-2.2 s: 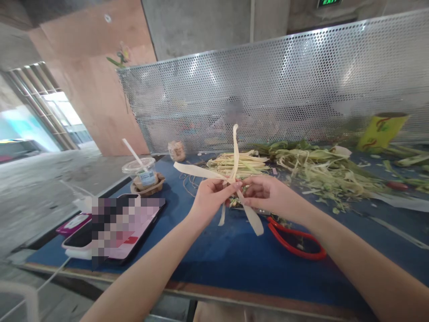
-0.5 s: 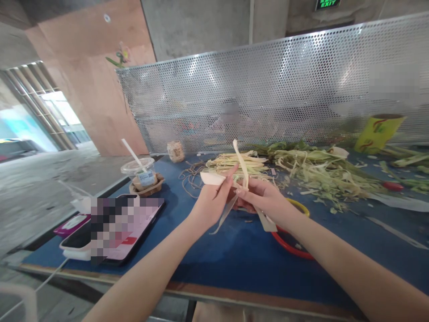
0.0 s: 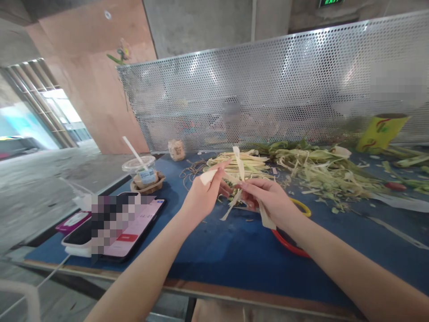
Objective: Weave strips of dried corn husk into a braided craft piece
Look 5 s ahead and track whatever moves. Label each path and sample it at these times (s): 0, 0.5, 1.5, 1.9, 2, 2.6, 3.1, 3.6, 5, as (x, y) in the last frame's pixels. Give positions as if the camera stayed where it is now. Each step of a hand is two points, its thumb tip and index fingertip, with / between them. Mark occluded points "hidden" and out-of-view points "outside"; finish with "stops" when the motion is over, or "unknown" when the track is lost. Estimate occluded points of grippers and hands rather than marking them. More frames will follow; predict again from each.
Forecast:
pale dried corn husk strip: (218, 179) (227, 174) (224, 179) (226, 184) (224, 187) (229, 181) (229, 185) (229, 183) (225, 180)
pale dried corn husk strip: (243, 181) (252, 176) (247, 180) (249, 180) (249, 180) (243, 180) (252, 181) (250, 180) (247, 188)
left hand: (224, 170)/(228, 161) (237, 179)/(234, 163) (245, 184)/(249, 191) (248, 188)/(247, 195) (248, 190)/(247, 195) (238, 178)/(244, 172) (240, 177)/(245, 171) (243, 180)/(250, 191) (238, 177)/(240, 193)
right hand: (241, 183)/(241, 192) (246, 178)/(247, 185) (247, 178)/(244, 178) (249, 176)/(250, 177) (251, 175)/(252, 175) (238, 184)/(237, 187) (242, 185)/(244, 193) (244, 179)/(238, 188) (255, 196)/(242, 195)

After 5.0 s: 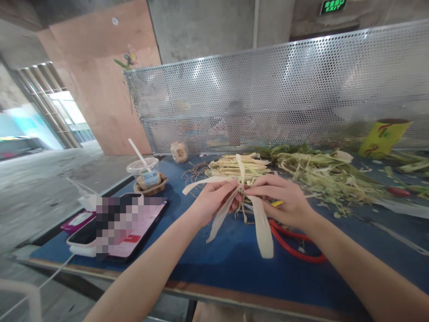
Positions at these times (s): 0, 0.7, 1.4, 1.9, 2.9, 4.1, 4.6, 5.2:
pale dried corn husk strip: (228, 182) (226, 177) (228, 188) (227, 184) (225, 181) (242, 201) (222, 170) (206, 166)
pale dried corn husk strip: (249, 191) (251, 192) (253, 198) (281, 184) (256, 189) (259, 199) (268, 175) (267, 184)
left hand: (241, 180)/(242, 196) (237, 179)/(247, 181) (245, 188)/(247, 186) (241, 184)/(245, 176) (238, 184)/(240, 177) (252, 197)/(244, 205) (226, 176)/(223, 183) (227, 175)/(226, 177)
right hand: (258, 199)/(245, 197) (261, 202)/(251, 206) (259, 196)/(250, 199) (275, 174)/(273, 172) (251, 192)/(246, 194) (253, 191)/(247, 196) (268, 176)/(265, 179) (269, 187)/(265, 187)

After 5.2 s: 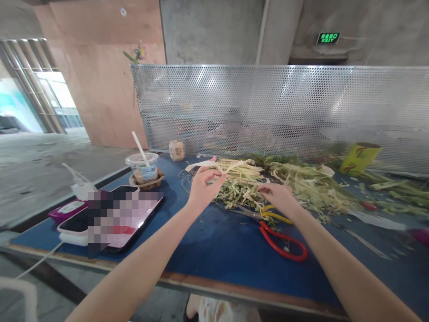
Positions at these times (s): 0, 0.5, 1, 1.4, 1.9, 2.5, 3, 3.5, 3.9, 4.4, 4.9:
pale dried corn husk strip: (208, 165) (229, 183) (216, 173) (217, 172) (243, 187) (242, 187) (240, 192) (241, 193) (236, 206) (241, 207) (241, 208)
pale dried corn husk strip: (261, 188) (263, 176) (289, 199) (250, 230) stops
left hand: (226, 176)/(225, 178) (246, 203)/(245, 199) (228, 175)/(230, 178) (222, 169)/(221, 170) (249, 202)/(240, 197) (239, 192)/(239, 195) (237, 195)/(233, 202) (239, 194)/(241, 192) (241, 193)/(242, 193) (243, 196)/(243, 196) (240, 195)/(240, 192)
right hand: (262, 191)/(258, 192) (248, 190)/(242, 181) (257, 191)/(262, 163) (281, 187)/(260, 164) (244, 180)/(240, 175) (245, 189)/(245, 191) (246, 194)/(246, 199) (246, 197)/(246, 201) (246, 193)/(249, 205) (249, 193)/(255, 205) (247, 196)/(245, 202)

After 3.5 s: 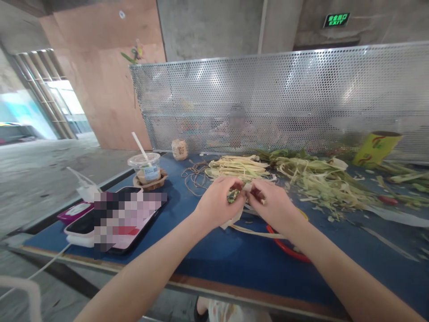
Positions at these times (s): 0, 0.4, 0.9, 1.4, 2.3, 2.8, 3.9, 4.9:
pale dried corn husk strip: (245, 191) (240, 205) (245, 206) (245, 207) (245, 199) (249, 191) (246, 179) (251, 178)
left hand: (242, 193)/(244, 190) (244, 192)/(246, 191) (247, 194)/(247, 195) (244, 193)/(244, 190) (246, 191)/(244, 190) (248, 195)/(245, 176) (248, 195)/(240, 173) (247, 196)/(243, 173)
right hand: (250, 195)/(250, 200) (249, 191)/(254, 204) (253, 191)/(260, 203) (251, 194)/(249, 200) (251, 189)/(257, 202) (255, 184)/(256, 194) (246, 197)/(252, 201) (249, 188)/(253, 193)

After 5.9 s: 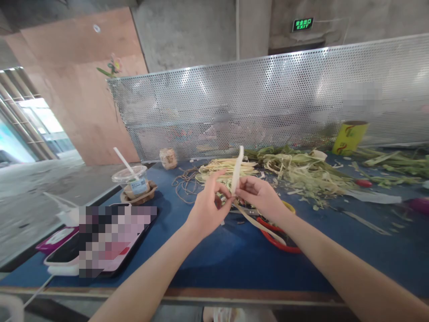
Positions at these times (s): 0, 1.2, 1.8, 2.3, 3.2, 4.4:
pale dried corn husk strip: (237, 177) (243, 208) (230, 200) (233, 215) (238, 201) (231, 194)
pale dried corn husk strip: (256, 224) (256, 224) (246, 215) (244, 205) (264, 220) (239, 181)
left hand: (231, 199)/(226, 170) (238, 211)/(253, 199) (217, 183)/(220, 181) (230, 201)/(238, 187) (231, 200)/(228, 178) (227, 194)/(225, 183)
right hand: (234, 192)/(238, 191) (241, 181)/(244, 183) (233, 203)/(229, 178) (227, 204)/(221, 194) (231, 197)/(234, 201) (247, 177)/(251, 179)

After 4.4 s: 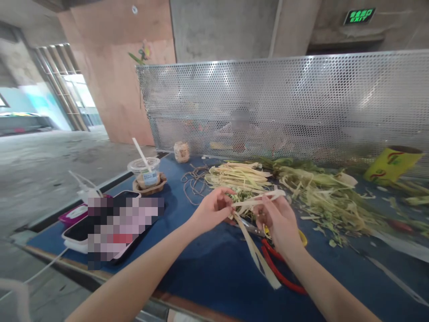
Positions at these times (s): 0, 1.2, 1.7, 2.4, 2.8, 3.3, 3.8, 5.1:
pale dried corn husk strip: (240, 210) (230, 204) (227, 201) (231, 200) (234, 199) (230, 204) (226, 220) (239, 216)
pale dried corn husk strip: (253, 202) (239, 214) (237, 207) (244, 204) (247, 202) (245, 205) (254, 204) (259, 198)
left hand: (236, 210)/(236, 196) (231, 194)/(229, 198) (226, 189)/(224, 192) (224, 188)/(222, 187) (226, 188)/(223, 186) (237, 208)/(232, 191) (234, 217)/(245, 207) (236, 198)/(234, 204)
right hand: (262, 196)/(265, 198) (243, 222)/(244, 226) (241, 224)/(234, 225) (249, 209)/(243, 204) (253, 205)/(247, 203) (256, 209)/(246, 202) (276, 201)/(259, 194) (266, 192)/(301, 175)

